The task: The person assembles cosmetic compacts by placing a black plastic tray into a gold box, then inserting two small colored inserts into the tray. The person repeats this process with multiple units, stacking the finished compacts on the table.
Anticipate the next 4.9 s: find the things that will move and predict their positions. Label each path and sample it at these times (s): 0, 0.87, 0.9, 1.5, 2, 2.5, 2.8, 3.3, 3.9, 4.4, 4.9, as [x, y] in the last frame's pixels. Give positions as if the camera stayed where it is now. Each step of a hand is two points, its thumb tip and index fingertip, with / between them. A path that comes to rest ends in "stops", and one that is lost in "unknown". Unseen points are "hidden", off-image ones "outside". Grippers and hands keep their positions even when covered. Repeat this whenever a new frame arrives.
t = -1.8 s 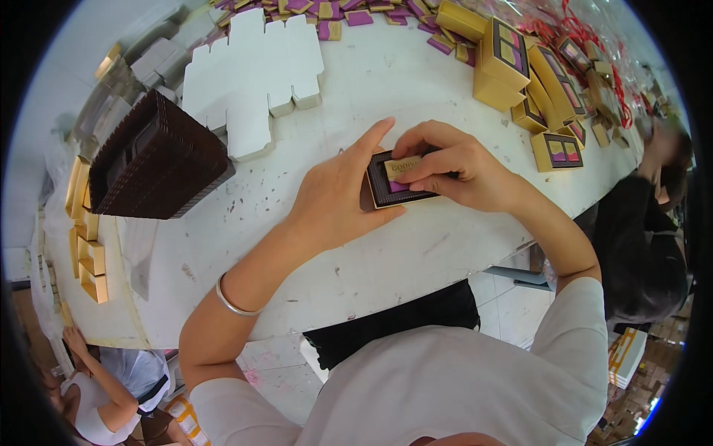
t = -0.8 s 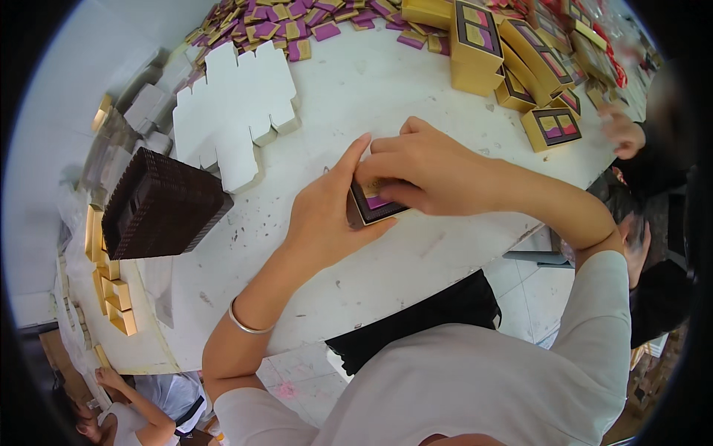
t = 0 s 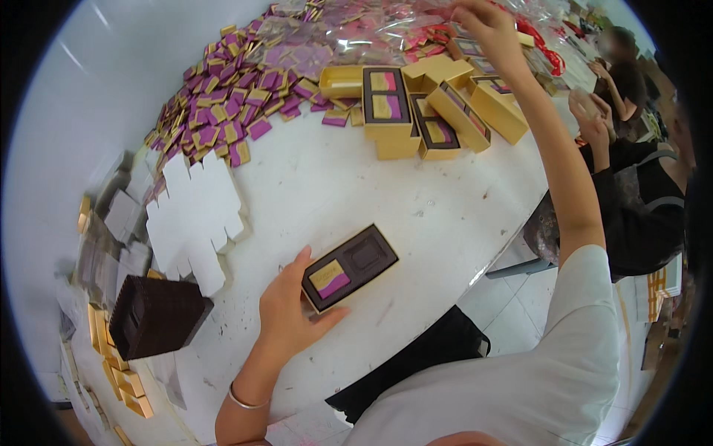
gold box: [350, 269] [346, 273] [346, 271] [352, 263] [487, 157] [468, 176] stops
black plastic tray: [350, 266] [345, 271] [345, 269] [349, 260] [495, 156] [474, 170] stops
purple and gold insert: [329, 279] [329, 286] [329, 284] [336, 273] [484, 151] [460, 179] stops
pink and gold insert: hidden [425, 43] [423, 50] [362, 245] [513, 162] [486, 166] stops
gold box: hidden hidden hidden hidden hidden hidden [137, 377] [153, 320] [294, 331] [295, 293] [328, 268]
black plastic tray: hidden hidden hidden hidden hidden hidden [128, 324] [87, 320] [400, 267] [400, 260] [323, 263]
left hand: [338, 307]/[303, 244] [339, 306]/[301, 254] [340, 304]/[302, 252] [346, 301]/[315, 247] [350, 359]/[308, 305] unknown
right hand: [455, 10]/[450, 5] [433, 61]/[421, 51] [435, 82]/[420, 66] [369, 256]/[363, 245] [514, 187]/[519, 159] [322, 233]/[293, 225] [151, 304]/[138, 296] [117, 295]/[119, 280] [392, 265]/[359, 221] [422, 263]/[388, 227] [359, 265]/[311, 257]

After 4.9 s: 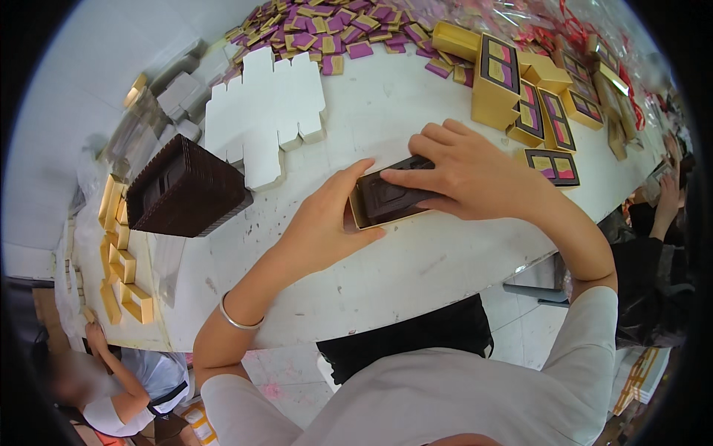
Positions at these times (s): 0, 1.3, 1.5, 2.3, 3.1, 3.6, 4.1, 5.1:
purple and gold insert: hidden hidden hidden hidden hidden [335, 62] [393, 190] [360, 197]
left hand: [379, 234]/[372, 162] [375, 229]/[375, 171] [371, 224]/[369, 176] [378, 242]/[388, 190] [390, 239]/[375, 154] [377, 232]/[369, 167] [376, 221]/[371, 164] [355, 230]/[346, 159]
right hand: [427, 207]/[387, 178] [452, 183]/[427, 176] [456, 189]/[426, 180] [442, 231]/[417, 190] [386, 201]/[381, 155] [339, 75]/[340, 61] [421, 190]/[391, 184] [536, 13]/[531, 7]

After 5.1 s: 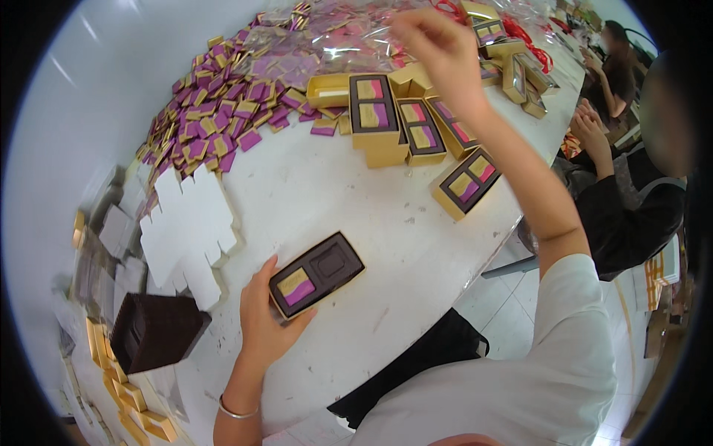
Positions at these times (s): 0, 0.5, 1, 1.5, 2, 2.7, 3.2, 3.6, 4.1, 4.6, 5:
gold box: [316, 277] [320, 284] [320, 281] [324, 276] [344, 278] [469, 182] stops
black plastic tray: [316, 274] [320, 281] [320, 279] [324, 272] [344, 275] [476, 174] stops
purple and gold insert: [295, 287] [297, 294] [298, 292] [308, 285] [323, 287] [460, 186] stops
pink and gold insert: hidden hidden [421, 30] [342, 256] [365, 262] [489, 168] stops
gold box: hidden hidden hidden hidden hidden [143, 404] [143, 404] [142, 409] [287, 335] [310, 300] [322, 287]
gold box: hidden hidden hidden hidden hidden [157, 430] [157, 430] [149, 433] [276, 384] [325, 351] [325, 351]
black plastic tray: hidden hidden hidden hidden hidden hidden [133, 334] [131, 332] [154, 300] [361, 244] [324, 277]
left hand: [307, 310]/[272, 256] [311, 321]/[274, 269] [312, 316]/[275, 265] [324, 305]/[289, 254] [331, 309]/[306, 259] [143, 358]/[116, 347] [173, 417]/[148, 415] [157, 400]/[155, 402] [357, 341]/[338, 349] [301, 317]/[268, 272] [318, 312]/[297, 259]
right hand: [393, 31]/[387, 25] [403, 59]/[380, 41] [417, 29]/[413, 29] [354, 276]/[334, 274] [374, 295]/[349, 268] [486, 185]/[482, 154] [184, 312]/[155, 306] [154, 316]/[157, 312] [191, 280]/[202, 263] [368, 201]/[358, 208] [335, 244]/[330, 232]

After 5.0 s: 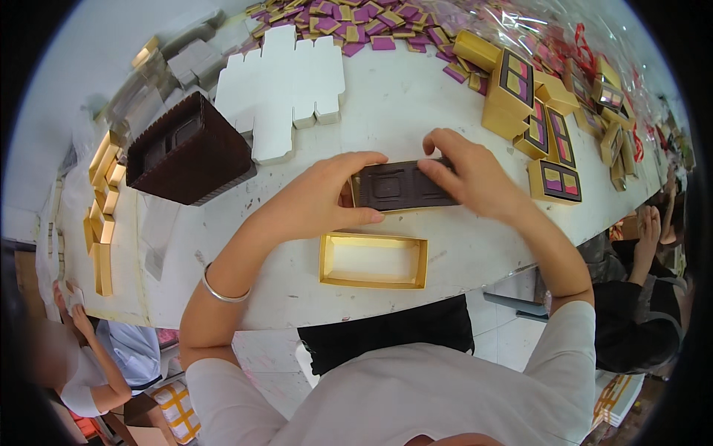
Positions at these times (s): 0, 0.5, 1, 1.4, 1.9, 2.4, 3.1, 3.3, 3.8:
gold box: [403, 193] [402, 196] [401, 195] [391, 173] stops
gold box: [373, 261] [373, 261] [373, 261] [395, 264] [413, 246] [397, 242] [417, 240] stops
black plastic tray: [408, 185] [403, 189] [400, 187] [392, 168] stops
black plastic tray: hidden hidden [178, 135] [182, 131] [314, 27] [446, 240] [419, 238] [420, 235] [417, 241]
left hand: [377, 219]/[382, 159] [374, 218]/[386, 163] [380, 215]/[388, 160] [369, 290]/[391, 228] [397, 272]/[417, 206] [375, 271]/[388, 213] [381, 269]/[402, 207] [379, 268]/[400, 210] [378, 272]/[398, 212]
right hand: [427, 164]/[424, 153] [467, 191]/[443, 178] [452, 220]/[442, 173] [227, 120]/[223, 119] outside [472, 226]/[461, 220] [465, 258]/[451, 245] [471, 255]/[462, 240] [463, 292]/[454, 252]

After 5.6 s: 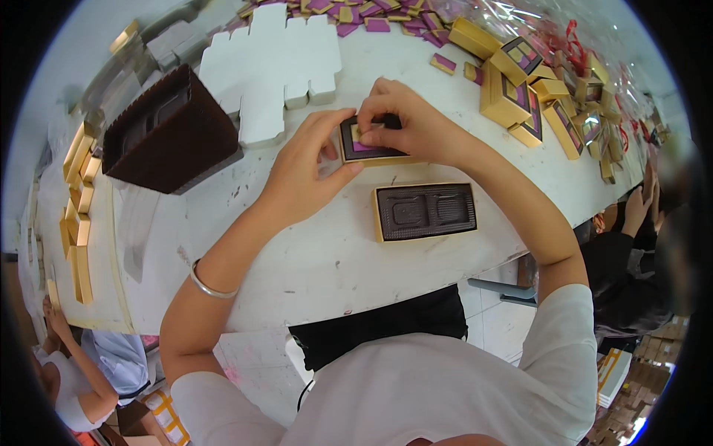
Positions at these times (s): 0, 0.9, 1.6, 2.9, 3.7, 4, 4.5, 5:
gold box: [381, 144] [382, 150] [382, 150] [383, 160] [388, 160] [388, 160] [388, 160] [394, 155]
black plastic tray: [381, 137] [382, 147] [382, 147] [380, 157] [387, 157] [387, 157] [387, 157] [394, 150]
purple and gold insert: [363, 137] [360, 143] [360, 143] [348, 163] [373, 155] stops
purple and gold insert: hidden [455, 151] [405, 214] [410, 219] stops
pink and gold insert: hidden hidden hidden hidden [503, 141] [419, 121] [452, 159] [414, 153]
left hand: [355, 170]/[352, 113] [385, 239]/[392, 184] [380, 249]/[387, 199] [366, 224]/[343, 163] [438, 148]/[427, 108] [413, 111]/[411, 84] [429, 141]/[422, 106] [386, 187]/[392, 124]
right hand: [368, 131]/[368, 123] [465, 149]/[451, 129] [467, 188]/[468, 160] [503, 59]/[509, 59] [517, 143]/[519, 131] [461, 158]/[463, 109] [453, 153]/[444, 138] [430, 168]/[419, 148]

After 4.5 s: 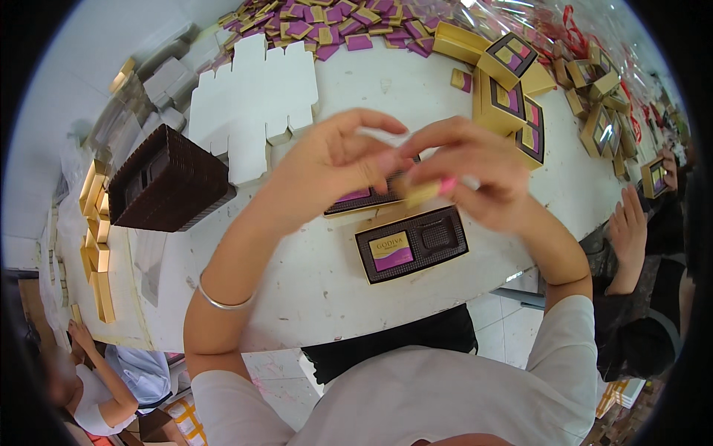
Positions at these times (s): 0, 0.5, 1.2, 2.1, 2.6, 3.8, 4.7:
gold box: [370, 196] [378, 183] [379, 175] [370, 172] [370, 172] [561, 131] [556, 148]
gold box: [412, 243] [412, 243] [412, 243] [423, 244] [418, 249] [559, 171] [552, 185]
black plastic tray: [370, 193] [378, 177] [379, 172] [370, 169] [370, 169] [557, 132] [557, 147]
black plastic tray: [412, 244] [412, 244] [412, 244] [423, 242] [418, 247] [563, 165] [558, 183]
purple and gold insert: [352, 194] [358, 188] [358, 179] [346, 178] [346, 178] hidden hidden
purple and gold insert: [391, 251] [391, 251] [391, 251] [406, 256] [404, 257] hidden hidden
pink and gold insert: [427, 190] [399, 179] [393, 170] [389, 160] [389, 160] hidden hidden
pink and gold insert: hidden hidden [428, 149] [443, 242] [427, 243] hidden hidden
left hand: [399, 173]/[397, 131] [371, 216]/[374, 151] [383, 203]/[370, 149] [407, 281]/[423, 215] [405, 281]/[422, 212] [134, 320]/[110, 313] [114, 303]/[105, 265]
right hand: [428, 183]/[414, 169] [417, 192]/[403, 173] [418, 163]/[401, 136] [442, 238]/[443, 228] [429, 236]/[439, 220] [578, 150]/[576, 127] [499, 156]/[488, 136]

